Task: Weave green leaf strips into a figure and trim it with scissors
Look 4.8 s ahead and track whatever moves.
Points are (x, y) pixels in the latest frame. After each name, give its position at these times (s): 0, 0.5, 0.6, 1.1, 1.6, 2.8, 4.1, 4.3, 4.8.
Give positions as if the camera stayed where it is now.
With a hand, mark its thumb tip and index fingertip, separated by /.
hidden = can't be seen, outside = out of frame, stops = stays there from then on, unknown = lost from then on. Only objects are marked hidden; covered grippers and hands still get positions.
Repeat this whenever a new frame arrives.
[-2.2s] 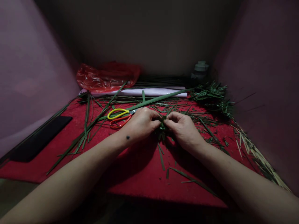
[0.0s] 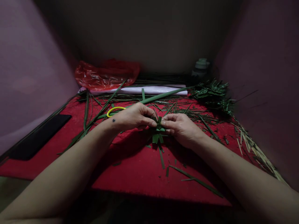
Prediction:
woven green leaf figure: (159, 129) (157, 132) (157, 132) (158, 132) (158, 129) (159, 123) (165, 104) (168, 99) (179, 99)
left hand: (156, 125)/(155, 126) (155, 128)/(155, 129) (156, 129)/(155, 129) (157, 128)/(154, 129) (156, 124)/(154, 126) (149, 122)/(145, 124) (151, 110)/(149, 112) (157, 110)/(155, 111) (163, 120)/(162, 120)
right hand: (161, 123)/(163, 127) (159, 126)/(160, 128) (159, 127)/(160, 128) (159, 126)/(160, 128) (160, 124)/(163, 127) (163, 118)/(168, 125) (184, 96)/(180, 90) (173, 106)/(178, 88) (178, 102)/(182, 89)

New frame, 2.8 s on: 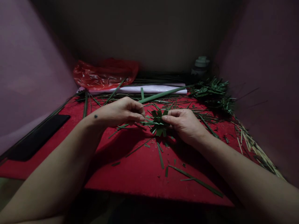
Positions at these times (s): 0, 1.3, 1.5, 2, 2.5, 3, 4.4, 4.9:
woven green leaf figure: (158, 123) (163, 103) (166, 98) (178, 98) (179, 96) (161, 123) (159, 132) (158, 132)
left hand: (147, 121)/(143, 123) (150, 110)/(147, 111) (155, 110)/(153, 110) (162, 119)/(160, 120) (176, 127)/(176, 125) (162, 105)/(161, 109) (146, 89)/(149, 91) unknown
right hand: (162, 118)/(167, 124) (183, 94)/(179, 88) (172, 105)/(177, 87) (176, 101)/(181, 87) (181, 98)/(182, 87) (165, 125)/(161, 117) (163, 135)/(159, 126) (162, 135)/(158, 126)

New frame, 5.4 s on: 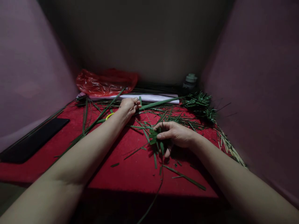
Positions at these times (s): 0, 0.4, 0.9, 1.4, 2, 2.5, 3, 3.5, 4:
woven green leaf figure: (155, 136) (158, 131) (157, 131) (155, 136) (155, 138) (159, 129) (157, 123) stops
right hand: (158, 138)/(154, 132) (161, 132)/(158, 125) (160, 131)/(157, 126) (159, 137)/(155, 131) (158, 138)/(155, 133) (159, 126)/(159, 120) (161, 124)/(160, 115) (163, 117)/(164, 119) (159, 121)/(161, 120)

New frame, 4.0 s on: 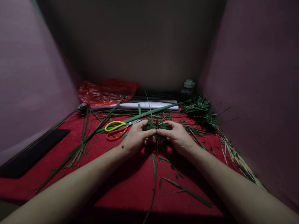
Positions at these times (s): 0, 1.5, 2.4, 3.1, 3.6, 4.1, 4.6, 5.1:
woven green leaf figure: (156, 129) (154, 135) (155, 137) (157, 131) (158, 130) (159, 130) (160, 130) (162, 128)
left hand: (159, 131)/(157, 129) (157, 125)/(154, 126) (156, 127)/(152, 130) (158, 130)/(154, 131) (159, 129)/(158, 129) (161, 125)/(159, 129) (162, 127)/(157, 132) (163, 122)/(161, 128)
right hand: (157, 130)/(159, 127) (156, 135)/(156, 123) (156, 138)/(155, 126) (160, 126)/(160, 121) (160, 124)/(161, 128) (163, 121)/(165, 129) (167, 118)/(166, 129) (170, 117)/(169, 126)

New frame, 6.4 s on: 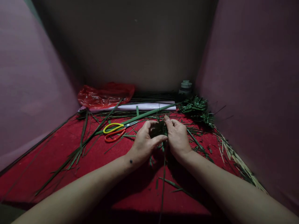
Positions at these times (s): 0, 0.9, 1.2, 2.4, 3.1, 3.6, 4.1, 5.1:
woven green leaf figure: (159, 129) (163, 130) (162, 130) (135, 105) (166, 120) (160, 123) (151, 125) (160, 125)
left hand: (167, 136)/(161, 127) (165, 121)/(164, 128) (168, 127)/(166, 125) (130, 106)/(126, 108) (141, 114)/(142, 116) (153, 123)/(153, 123) (142, 122)/(144, 121) (162, 136)/(169, 132)
right hand: (166, 116)/(166, 129) (167, 113)/(167, 123) (167, 114)/(168, 125) (167, 120)/(161, 112) (168, 118)/(174, 116) (163, 122)/(165, 117) (168, 114)/(157, 118) (160, 126)/(166, 120)

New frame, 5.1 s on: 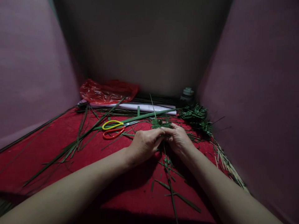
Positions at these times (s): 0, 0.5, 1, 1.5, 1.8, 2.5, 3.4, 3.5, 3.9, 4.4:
woven green leaf figure: (162, 128) (161, 128) (160, 126) (158, 130) (156, 132) (156, 129) (162, 129) (162, 129) stops
left hand: (163, 139)/(170, 136) (160, 139)/(163, 139) (159, 139)/(160, 140) (153, 119)/(150, 122) (153, 121)/(149, 124) (151, 120)/(147, 122) (163, 136)/(161, 136) (163, 136)/(160, 136) (163, 138)/(162, 137) (163, 139)/(163, 139)
right hand: (161, 129)/(167, 124) (160, 129)/(166, 124) (161, 126)/(165, 129) (161, 126)/(164, 128) (160, 126)/(160, 128) (164, 124)/(157, 125) (161, 127)/(164, 132) (161, 127)/(164, 132) (161, 127)/(164, 132) (161, 127)/(161, 131)

